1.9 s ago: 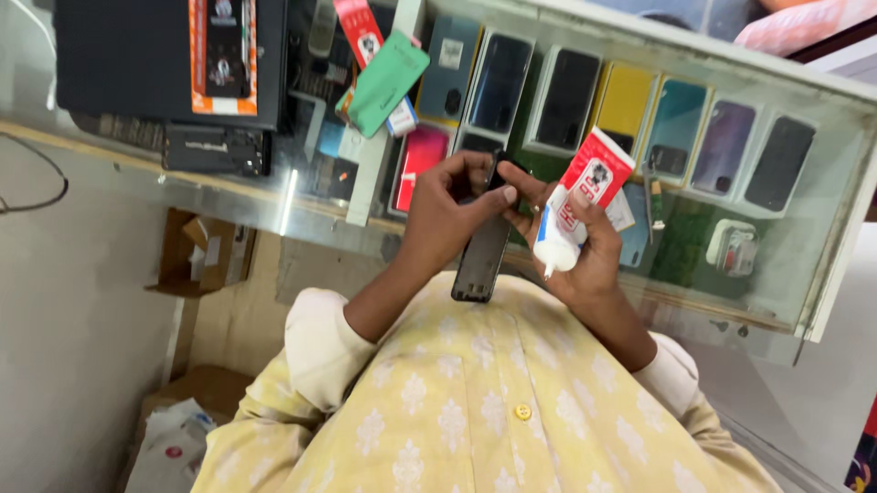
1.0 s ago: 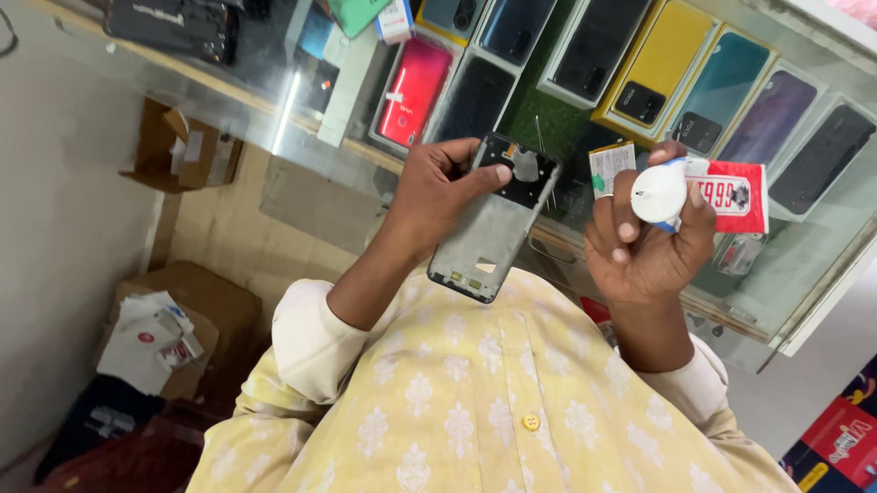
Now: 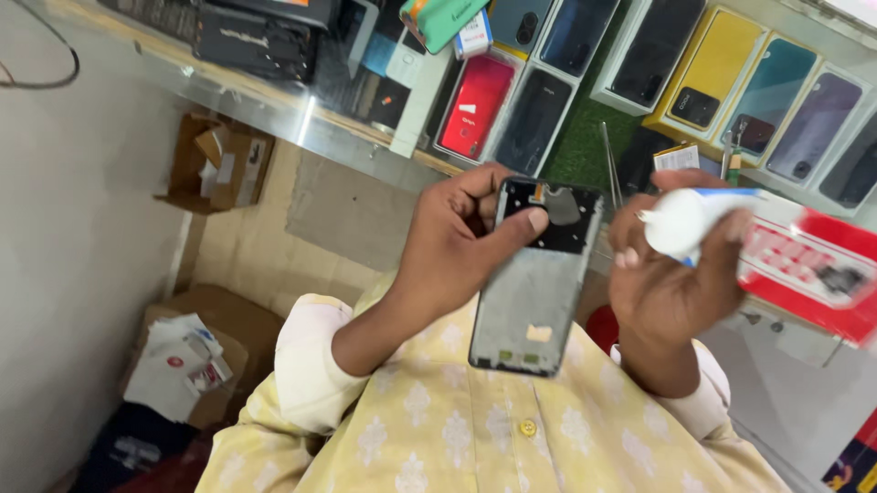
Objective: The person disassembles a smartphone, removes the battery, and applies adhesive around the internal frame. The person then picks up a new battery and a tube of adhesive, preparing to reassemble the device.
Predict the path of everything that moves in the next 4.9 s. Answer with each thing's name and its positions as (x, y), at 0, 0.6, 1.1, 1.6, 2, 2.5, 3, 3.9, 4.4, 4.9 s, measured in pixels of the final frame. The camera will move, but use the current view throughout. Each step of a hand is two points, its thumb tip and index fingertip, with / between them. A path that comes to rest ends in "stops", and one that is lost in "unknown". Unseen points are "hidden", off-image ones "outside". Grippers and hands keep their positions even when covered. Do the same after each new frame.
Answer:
grey and black phone frame: (534, 278) (518, 297) (569, 281) (561, 206) (538, 137) (537, 144) (546, 158) stops
red and white adhesive tube: (761, 249) (722, 288) (811, 260) (861, 153) (790, 157) (791, 164) (723, 142) (613, 91) stops
left hand: (540, 218)/(533, 211) (516, 244)/(524, 188) (568, 226)/(590, 189) (558, 137)/(566, 107) (539, 94)/(532, 90) (540, 108)/(517, 65) (605, 71)/(593, 92) (644, 55)/(647, 79) (657, 10)/(628, 23) (675, 2)/(641, 32)
right hand: (753, 232)/(682, 198) (709, 247)/(645, 204) (802, 217)/(703, 178) outside/(780, 127) (833, 152)/(747, 135) (827, 156)/(749, 138) (715, 136)/(684, 130) (674, 19)/(645, 39) (665, 19)/(664, 44) (696, 19)/(677, 65)

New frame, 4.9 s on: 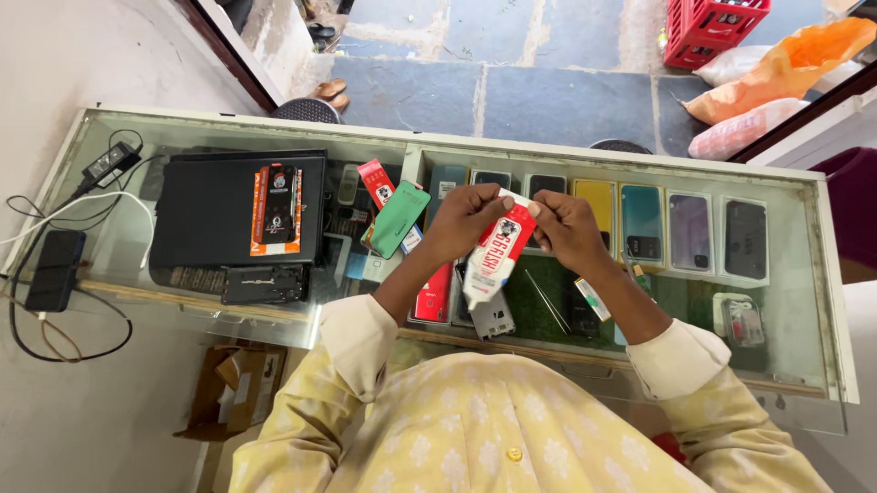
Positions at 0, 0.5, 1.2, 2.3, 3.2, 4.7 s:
left hand: (511, 201)/(502, 218) (515, 198)/(515, 216) (511, 204)/(503, 216) (512, 214)/(509, 224) (512, 218)/(513, 227) (500, 225)/(509, 234)
right hand: (531, 204)/(537, 228) (529, 202)/(532, 234) (521, 211)/(519, 235) (522, 219)/(526, 240) (522, 221)/(525, 242) (527, 236)/(531, 256)

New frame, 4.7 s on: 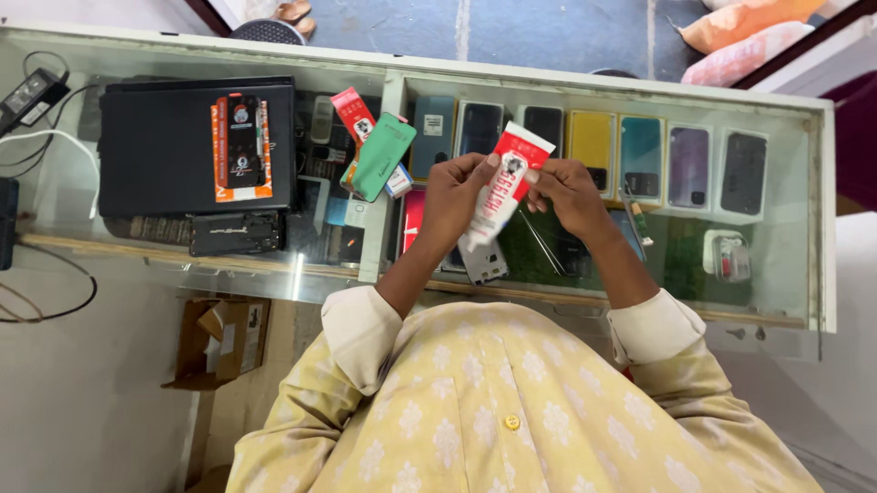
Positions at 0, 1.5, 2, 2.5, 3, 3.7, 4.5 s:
red and white adhesive tube: (504, 185) (488, 205) (498, 182) (493, 187) (492, 198) (506, 204) (495, 204)
right hand: (526, 172)/(529, 195) (508, 158)/(521, 168) (522, 148)/(529, 158) (518, 153)/(515, 149) (515, 164)/(529, 166) (525, 155)/(525, 151) (524, 165)/(523, 176)

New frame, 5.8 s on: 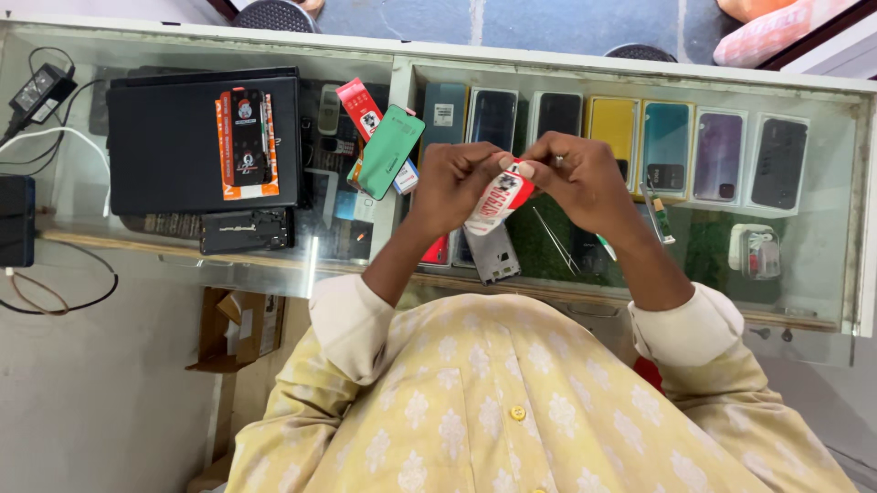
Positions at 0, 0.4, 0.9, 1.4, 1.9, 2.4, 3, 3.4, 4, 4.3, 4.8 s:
red and white adhesive tube: (499, 197) (500, 198) (500, 185) (498, 201) (494, 210) (496, 199) (499, 209) (495, 216) (501, 205) (496, 199) (496, 196)
left hand: (508, 155)/(509, 164) (511, 154)/(503, 165) (505, 145)/(497, 156) (507, 145)/(492, 178) (517, 157)/(493, 181) (508, 162)/(497, 171) (516, 159)/(510, 181) (509, 172)/(506, 185) (514, 183)/(502, 183) (506, 182)/(494, 180) (501, 184)/(499, 179)
right hand: (521, 163)/(524, 172) (521, 161)/(519, 164) (516, 161)/(518, 159) (518, 165)/(519, 166) (517, 172)/(523, 165) (520, 174)/(535, 171) (520, 184)/(524, 172) (518, 185)/(523, 176) (522, 188)/(527, 186) (527, 182)/(525, 182) (518, 182)/(522, 185)

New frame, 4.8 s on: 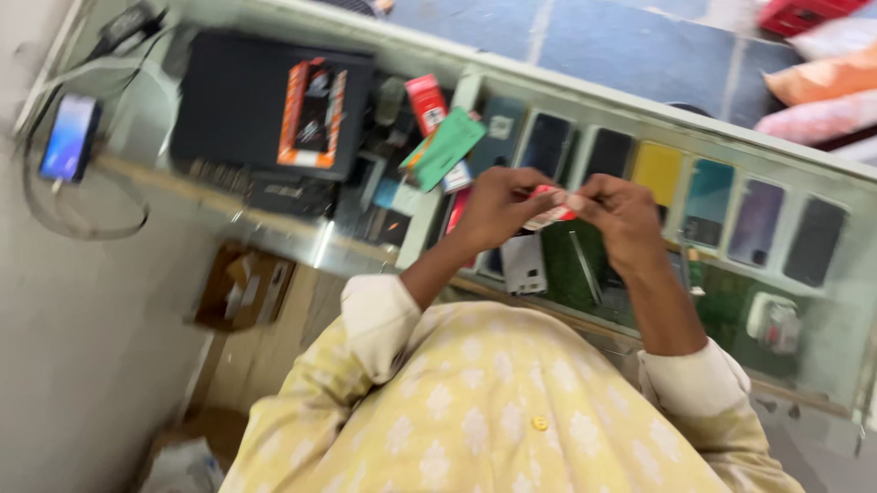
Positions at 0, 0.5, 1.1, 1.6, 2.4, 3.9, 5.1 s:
red and white adhesive tube: (548, 210) (534, 221) (546, 217) stops
left hand: (557, 198)/(554, 194) (555, 194)/(547, 193) (563, 185)/(560, 184) (563, 187)/(531, 201) (565, 188)/(564, 190) (560, 186)/(566, 170) (555, 190)/(553, 191)

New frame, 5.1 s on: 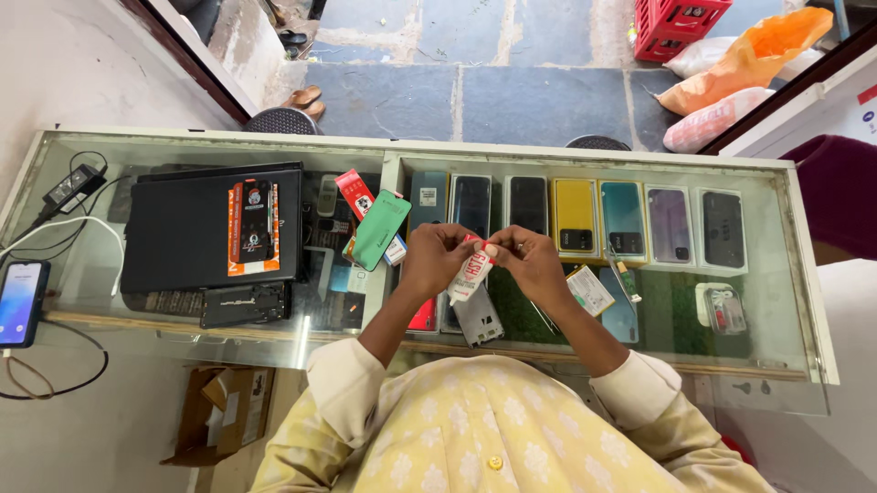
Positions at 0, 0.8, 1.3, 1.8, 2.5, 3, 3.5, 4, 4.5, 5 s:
red and white adhesive tube: (471, 270) (485, 284) (492, 286) (485, 282) (494, 273) (483, 275) (491, 275) (490, 275) (493, 278) (501, 284)
left hand: (477, 244)/(477, 245) (489, 252)/(486, 256) (500, 257)/(495, 264) (489, 249)/(490, 259) (498, 244)/(505, 254) (491, 250)/(493, 257) (491, 244)/(487, 258) (496, 239)/(496, 255) (499, 246)/(495, 258) (508, 256)/(509, 255)
right hand: (489, 248)/(488, 248) (498, 259)/(493, 263) (501, 258)/(502, 260) (494, 257)/(499, 266) (507, 247)/(498, 259) (502, 255)/(505, 255) (501, 249)/(511, 251) (501, 254)/(509, 250) (502, 256)/(508, 252) (517, 258)/(492, 265)

